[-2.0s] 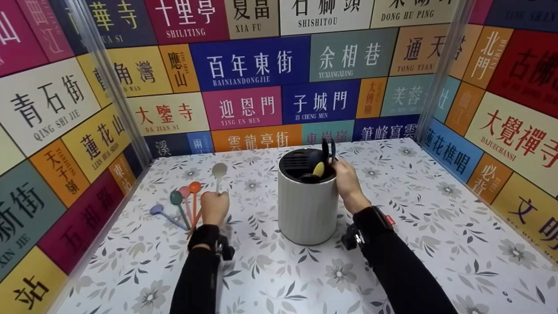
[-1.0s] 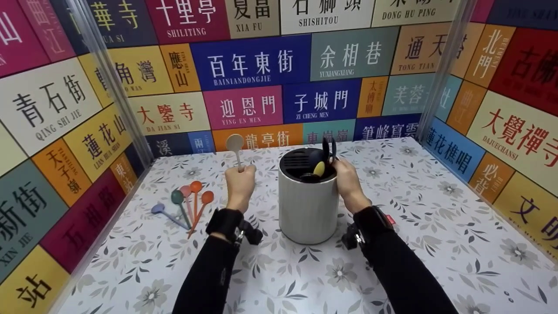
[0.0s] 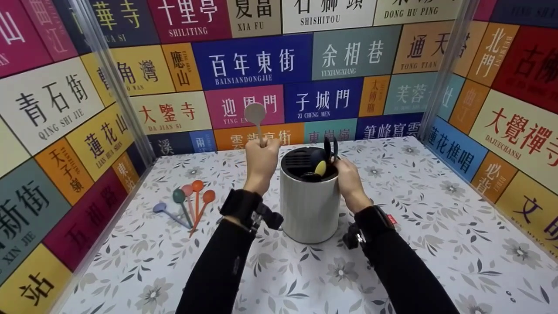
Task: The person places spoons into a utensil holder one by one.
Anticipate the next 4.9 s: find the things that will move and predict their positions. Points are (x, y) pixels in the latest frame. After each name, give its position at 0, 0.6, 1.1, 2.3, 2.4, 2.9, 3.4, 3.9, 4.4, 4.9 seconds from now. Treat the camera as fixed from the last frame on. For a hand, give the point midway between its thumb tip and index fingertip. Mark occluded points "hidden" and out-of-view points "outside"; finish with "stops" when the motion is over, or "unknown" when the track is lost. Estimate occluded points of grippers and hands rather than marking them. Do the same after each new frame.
light gray plastic spoon: (258, 127) (281, 121) (291, 125) (308, 138) (306, 140) (298, 153) (291, 165) stops
orange plastic spoon: (203, 208) (203, 208) (203, 208) (203, 208) (203, 208) (203, 208) (203, 208) (203, 208) (206, 202) (208, 198)
left hand: (279, 145) (301, 139) (307, 143) (326, 134) (327, 130) (318, 123) (290, 130) (258, 153) (234, 176) (223, 197)

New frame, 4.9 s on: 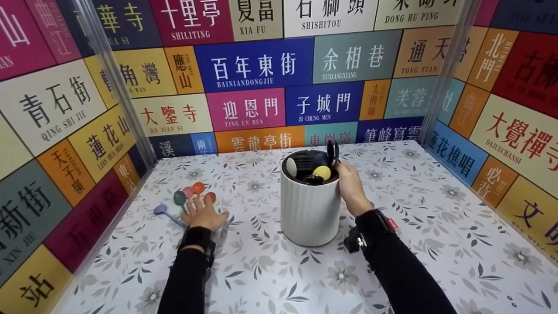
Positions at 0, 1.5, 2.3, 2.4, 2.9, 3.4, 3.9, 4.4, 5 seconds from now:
orange plastic spoon: (209, 200) (233, 203) (245, 211) (247, 215) (243, 207) (239, 192) (239, 179) (241, 167) (251, 149)
pink plastic spoon: (189, 194) (216, 199) stops
orange plastic spoon: (198, 189) (226, 196) stops
left hand: (224, 199) (241, 208) (242, 216) (243, 214) (248, 209) (243, 202) (258, 186) (262, 175) (273, 159)

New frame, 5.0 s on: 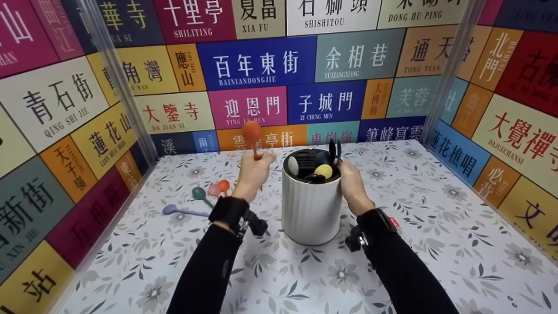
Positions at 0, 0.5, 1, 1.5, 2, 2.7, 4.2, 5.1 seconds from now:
orange plastic spoon: (254, 147) (263, 132) (270, 128) (277, 124) (291, 128) (298, 137) (306, 171) (306, 171)
left hand: (275, 157) (288, 142) (293, 136) (298, 134) (307, 138) (320, 134) (283, 125) (245, 179)

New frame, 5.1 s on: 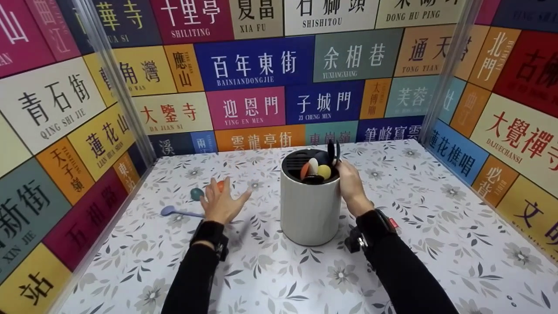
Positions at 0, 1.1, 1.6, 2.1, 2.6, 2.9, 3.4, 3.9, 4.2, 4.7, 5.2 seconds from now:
blue plastic spoon: (184, 213) (174, 212) (185, 207) (196, 212) (201, 217) (206, 209) (227, 196) (241, 184) (247, 177) (259, 166) (261, 152)
left hand: (244, 180) (205, 208) (205, 213) (203, 219) (205, 220) (208, 214) (229, 199) (246, 190) (257, 183) (273, 171) (278, 154)

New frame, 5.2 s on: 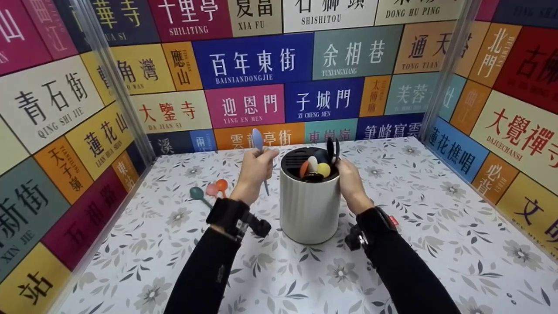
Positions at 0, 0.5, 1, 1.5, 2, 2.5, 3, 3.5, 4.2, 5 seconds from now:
blue plastic spoon: (260, 150) (267, 129) (275, 129) (289, 140) (294, 152) (299, 163) stops
left hand: (277, 152) (286, 131) (291, 127) (304, 140) (318, 135) (306, 127) (293, 143) (275, 160) (247, 172) (228, 191)

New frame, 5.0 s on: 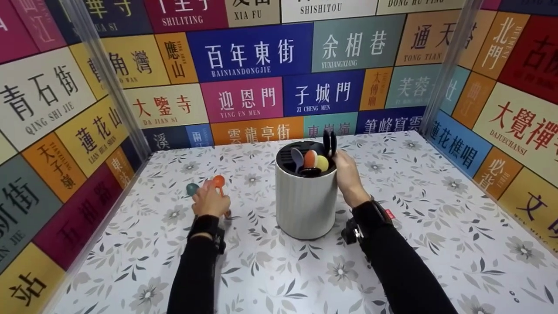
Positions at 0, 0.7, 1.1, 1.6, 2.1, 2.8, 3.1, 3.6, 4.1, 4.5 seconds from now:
dark green plastic spoon: (194, 191) (201, 192) (207, 193) (212, 201) (214, 186) (238, 175) (246, 171) (253, 165) (250, 150) (260, 134)
left hand: (226, 187) (217, 201) (217, 199) (218, 203) (227, 190) (254, 174) (263, 167) (271, 157) (274, 141) (281, 129)

